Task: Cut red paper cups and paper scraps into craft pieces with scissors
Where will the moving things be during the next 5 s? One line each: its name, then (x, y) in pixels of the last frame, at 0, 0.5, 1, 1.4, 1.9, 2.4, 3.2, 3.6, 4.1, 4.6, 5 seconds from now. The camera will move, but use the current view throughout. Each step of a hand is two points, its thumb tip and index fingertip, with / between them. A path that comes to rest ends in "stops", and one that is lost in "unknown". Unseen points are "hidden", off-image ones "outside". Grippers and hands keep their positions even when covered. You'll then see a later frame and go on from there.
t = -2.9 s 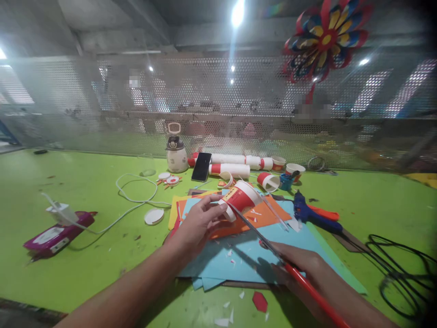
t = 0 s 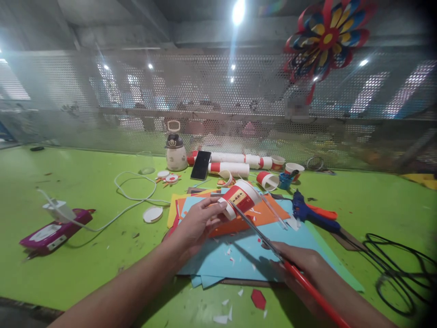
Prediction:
left hand: (227, 203)/(228, 203) (231, 205)/(230, 201) (231, 206)/(232, 209) (233, 208)/(233, 207) (230, 205)/(228, 202) (230, 205)/(227, 202) (230, 205)/(226, 202) (231, 206)/(226, 203) (231, 209)/(226, 204) (232, 211)/(226, 203) (235, 214)/(227, 203)
right hand: (275, 263)/(259, 252) (272, 262)/(258, 255) (273, 262)/(256, 245) (272, 263)/(255, 249) (272, 264)/(255, 244) (281, 268)/(257, 251) stops

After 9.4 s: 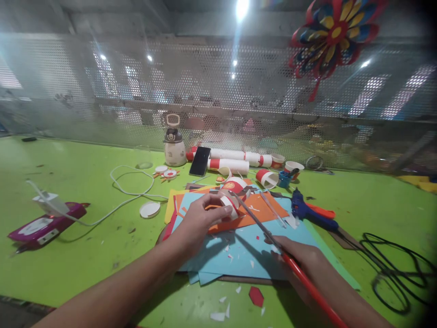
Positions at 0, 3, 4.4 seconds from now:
red-handled scissors: (281, 253) (302, 259) hidden
red and white paper cup: (236, 191) (250, 200) (251, 201)
left hand: (234, 208)/(230, 203) (231, 204)/(235, 185) (231, 207)/(236, 191)
right hand: (275, 255)/(263, 252) (295, 270)/(281, 248) unknown

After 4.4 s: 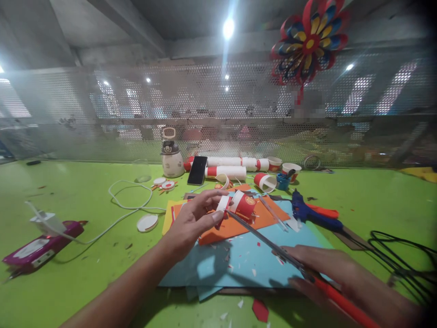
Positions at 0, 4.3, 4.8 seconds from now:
white paper cup base: (223, 206) (220, 215) (219, 215)
left hand: (223, 212)/(228, 196) (218, 227)/(232, 206) (220, 226)/(232, 206)

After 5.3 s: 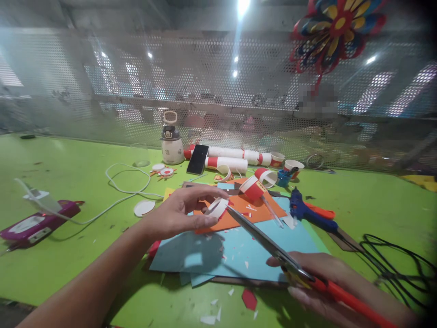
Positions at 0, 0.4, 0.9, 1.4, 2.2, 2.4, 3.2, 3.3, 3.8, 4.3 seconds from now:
red-handled scissors: (299, 271) (291, 262) (283, 259) (284, 262) (284, 263) (283, 263) (291, 264) (292, 265) (305, 239) (282, 257)
white paper cup base: (218, 209) (215, 200) (222, 203) (222, 204) (223, 205) (223, 205) (218, 204) (218, 201) (231, 222) (247, 264)
left hand: (217, 220)/(227, 200) (218, 216)/(224, 185) (231, 221)/(232, 187) (231, 220)/(229, 191) (229, 220)/(230, 191) (229, 219)/(229, 191) (224, 215)/(230, 188) (224, 212)/(227, 187) (236, 229)/(239, 215) (255, 286)/(255, 259)
right hand: (295, 289)/(279, 266) (287, 280)/(268, 269) (279, 279)/(261, 247) (285, 279)/(267, 245) (286, 289)/(265, 251) (285, 293)/(266, 253) unknown

